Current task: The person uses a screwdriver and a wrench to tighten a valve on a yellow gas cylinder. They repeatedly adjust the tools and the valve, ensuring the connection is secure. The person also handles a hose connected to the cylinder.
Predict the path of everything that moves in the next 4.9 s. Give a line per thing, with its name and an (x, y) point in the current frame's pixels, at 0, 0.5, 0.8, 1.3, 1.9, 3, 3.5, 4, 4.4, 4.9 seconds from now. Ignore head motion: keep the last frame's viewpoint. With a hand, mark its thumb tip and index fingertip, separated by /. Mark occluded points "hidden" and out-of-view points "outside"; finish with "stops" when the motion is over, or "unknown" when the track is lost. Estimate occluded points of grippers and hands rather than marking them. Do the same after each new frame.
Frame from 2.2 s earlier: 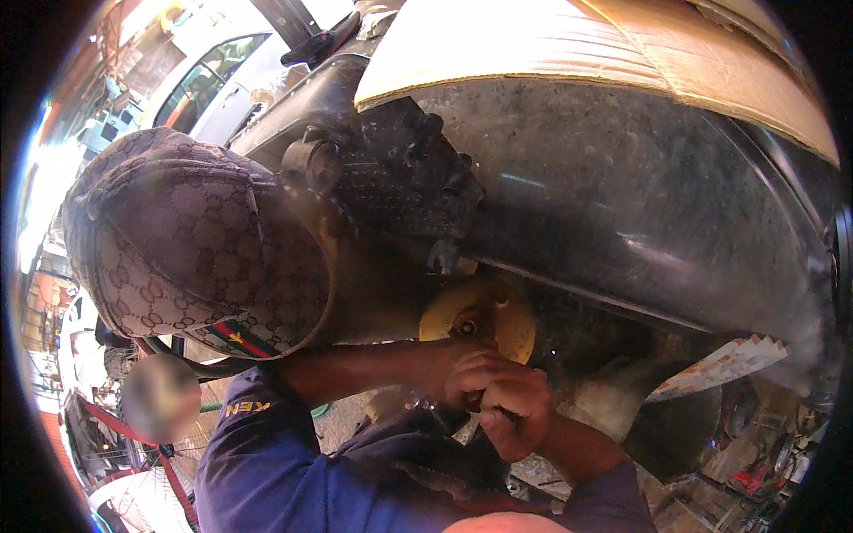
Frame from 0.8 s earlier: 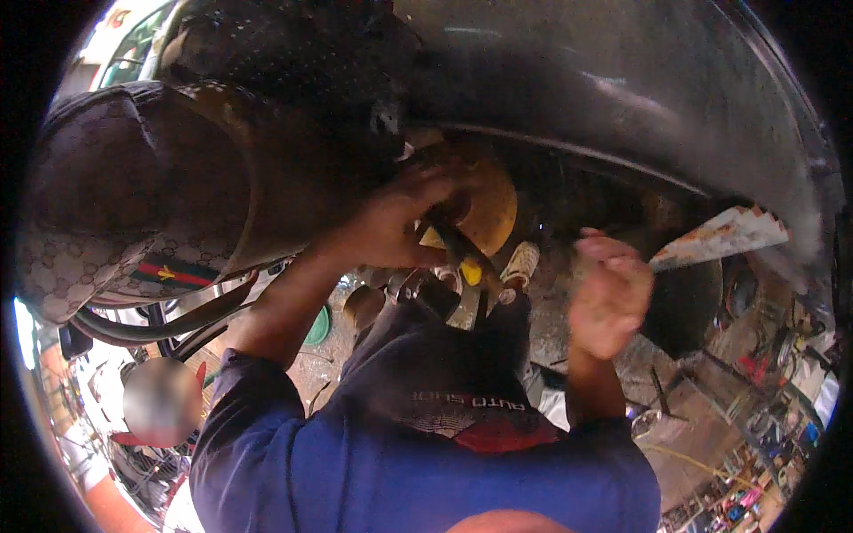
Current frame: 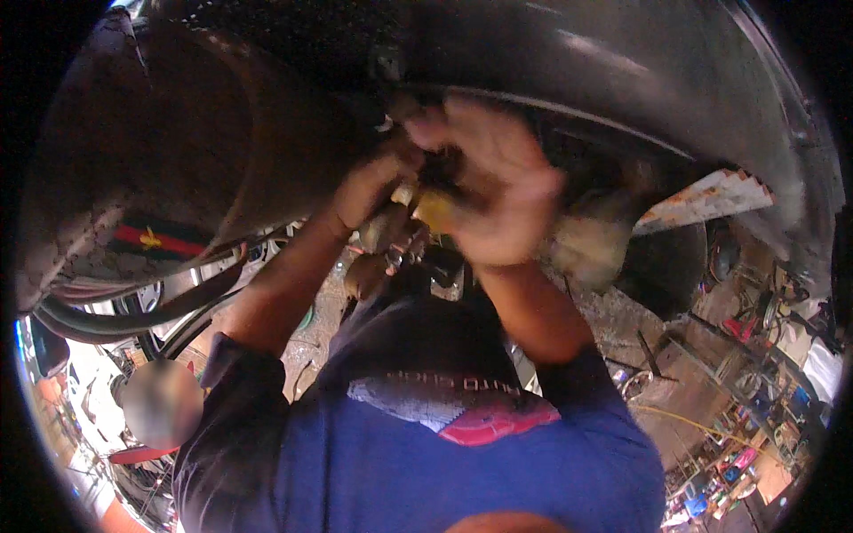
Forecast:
rusty locking pliers with yellow lever: (437, 200) (407, 268) (441, 302) (489, 386) (465, 399) (423, 351) (438, 348) (470, 366) (486, 372) (510, 387)
left hand: (419, 161)/(451, 140) (427, 200)/(436, 192) (389, 283)/(392, 241) (483, 391)/(461, 360) (472, 394)/(432, 370) (399, 382)/(385, 373) (401, 374)/(385, 363) (456, 387)/(459, 356) (475, 372)/(472, 362) (561, 434)/(560, 424)
right hand: (537, 213)/(491, 132) (357, 320)/(363, 286) (515, 307)/(494, 310) (557, 453)/(528, 337) (478, 415)/(479, 387) (436, 352)/(438, 351) (458, 356)/(460, 351) (471, 356)/(464, 346) (484, 373)/(475, 352) (544, 381)/(515, 365)

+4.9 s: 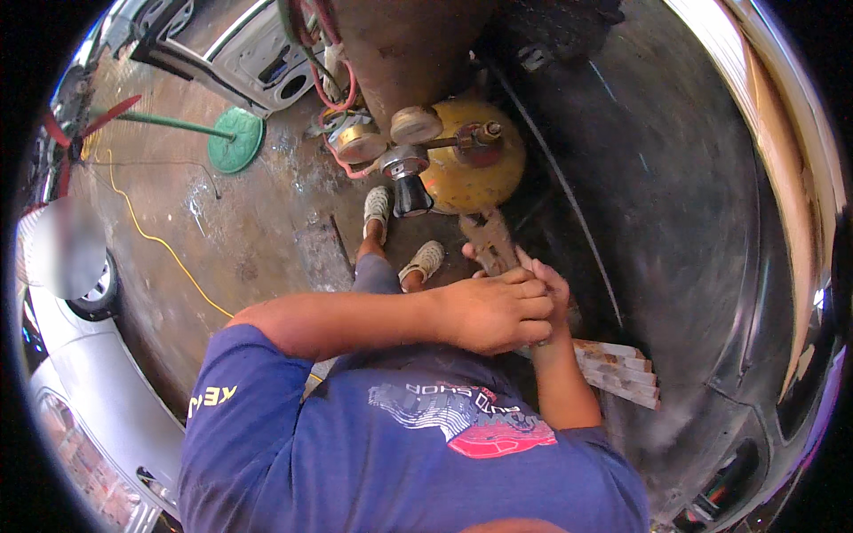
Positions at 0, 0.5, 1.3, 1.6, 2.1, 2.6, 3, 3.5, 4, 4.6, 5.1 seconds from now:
rusty locking pliers with yellow lever: (498, 256) (573, 246) (529, 140) (533, 134) (574, 236) (551, 331) (553, 305) (566, 189) (517, 379) (536, 349) (518, 352)
left hand: (530, 346)/(535, 333) (435, 199)/(413, 185) (450, 183)/(444, 177) (456, 172)/(445, 162) (555, 166)/(553, 133) (574, 189)/(562, 169) (553, 137)/(541, 126) outside (472, 166)/(467, 148) (546, 358)/(539, 304) (551, 333)/(527, 284)
right hand: (539, 274)/(506, 243) (568, 266)/(559, 226) (511, 153)/(502, 127) (517, 146)/(511, 120) (564, 236)/(559, 223) (546, 330)/(544, 328) (553, 302)/(551, 301) (561, 204)/(556, 205) (512, 370)/(512, 379) (526, 378)/(522, 351) (509, 371)/(516, 339)

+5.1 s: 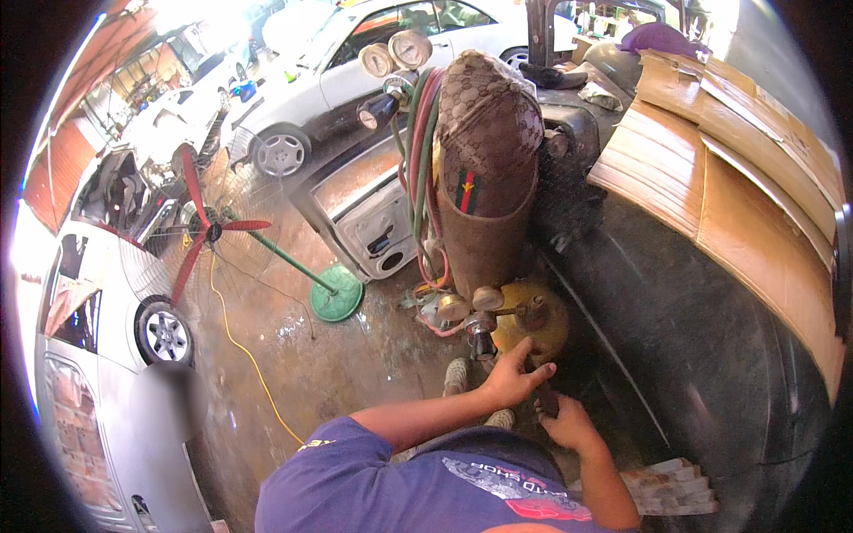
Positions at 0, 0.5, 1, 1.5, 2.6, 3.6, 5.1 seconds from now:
rusty locking pliers with yellow lever: (544, 394) (545, 385) (561, 365) (569, 323) (520, 325) (498, 325) (538, 300)
left hand: (553, 367)/(542, 351) (541, 354)/(534, 337) (557, 355)/(552, 335) (543, 363)/(534, 337) (524, 342)/(519, 318) (515, 343)/(513, 324) (545, 311)/(544, 297)
right hand: (542, 415)/(547, 399) (548, 407)/(550, 389) (567, 394)/(576, 357) (585, 329)/(589, 315) (514, 335)/(515, 323) (510, 355)/(502, 333) (539, 318)/(548, 283)

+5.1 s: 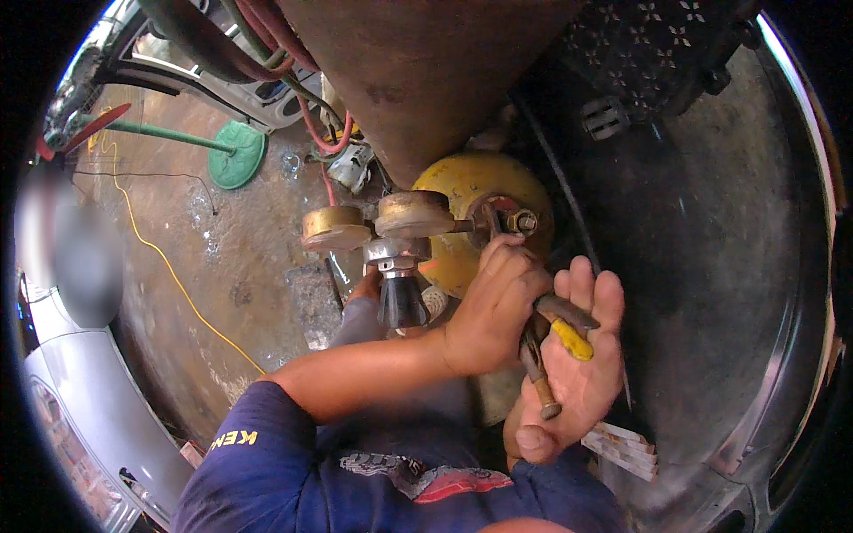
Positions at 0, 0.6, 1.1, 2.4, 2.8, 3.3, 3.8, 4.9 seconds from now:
rusty locking pliers with yellow lever: (533, 320) (563, 287) outside outside outside (628, 495) (669, 508) (607, 457)
left hand: (538, 313)/(548, 283) (560, 276)/(570, 224) (563, 511)/(619, 513) (548, 528)/outside (593, 475)/(648, 426) (610, 440)/(646, 380) (645, 449)/(684, 408) (544, 416)/(580, 345)
right hand: (528, 457)/(607, 335) (595, 479)/(626, 394) outside unknown

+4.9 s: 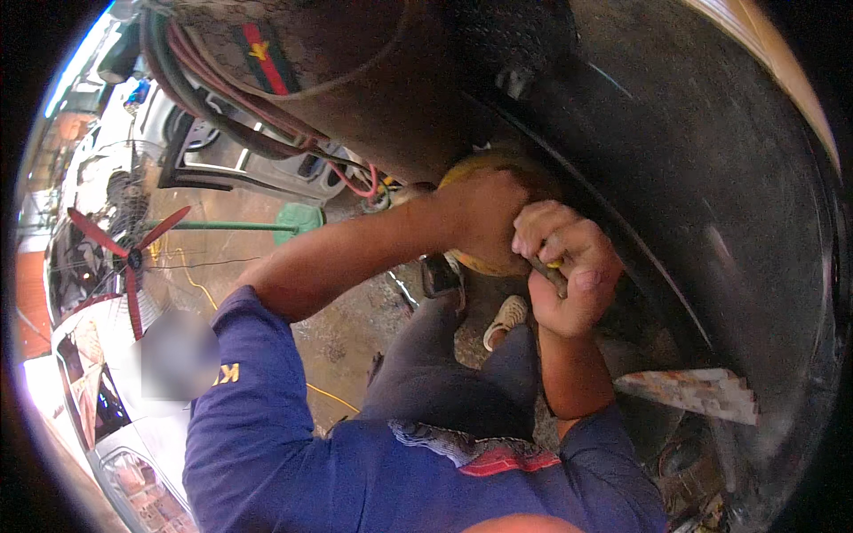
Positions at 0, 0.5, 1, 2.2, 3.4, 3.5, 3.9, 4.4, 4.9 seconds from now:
rusty locking pliers with yellow lever: (540, 264) (529, 246) (459, 199) (448, 312) (442, 264) (442, 263) (442, 261) (430, 262) (477, 339)
left hand: (513, 271)/(526, 224) (522, 241)/(525, 190) (495, 208)/(484, 171) (475, 334)/(457, 285) (471, 271)/(447, 236) (470, 269)/(447, 236) (468, 262)/(452, 240) (461, 265)/(439, 232) (497, 369)/(499, 359)
right hand: (583, 268)/(549, 254) (607, 322)/(602, 246) (426, 202)/(456, 150) (446, 353)/(477, 287) (424, 289)/(441, 218) (424, 286)/(441, 215) (429, 284)/(437, 225) (403, 261)/(413, 234) (502, 398)/(516, 363)

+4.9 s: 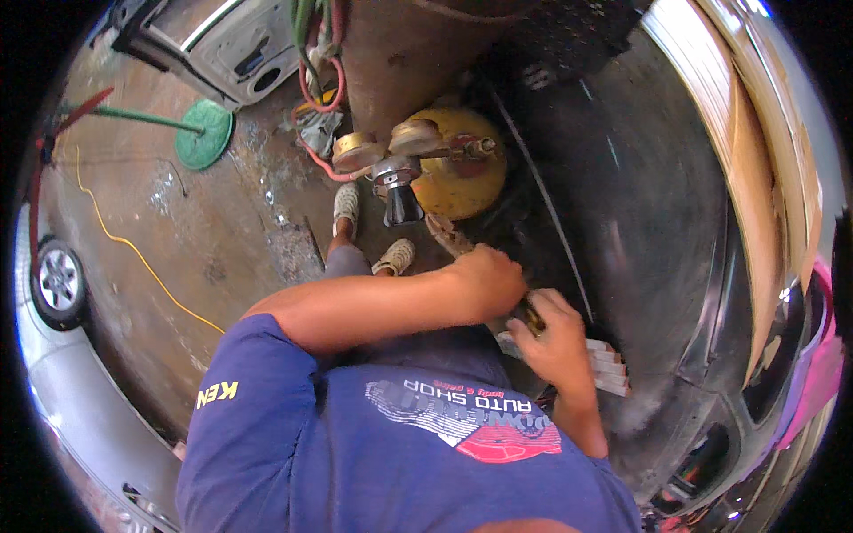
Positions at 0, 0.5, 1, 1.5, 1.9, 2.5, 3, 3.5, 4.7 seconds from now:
rusty locking pliers with yellow lever: (486, 269) (526, 268) (405, 312) (332, 344) (391, 346) (395, 312) (363, 292) (326, 288) (330, 284)
left hand: (501, 298)/(497, 290) (521, 267)/(500, 210) (351, 269)/(366, 252) (235, 340)/(248, 308) (293, 345)/(311, 309) (333, 292)/(345, 272) (345, 262)/(350, 259) (266, 249)/(300, 267) (251, 244)/(282, 267)
right hand: (513, 322)/(525, 293) (526, 320)/(531, 291) (471, 338)/(484, 288) (462, 353)/(447, 363) (500, 338)/(471, 366) (480, 321)/(460, 341) (374, 316)/(376, 284) (356, 312)/(359, 289) (396, 290)/(392, 316)

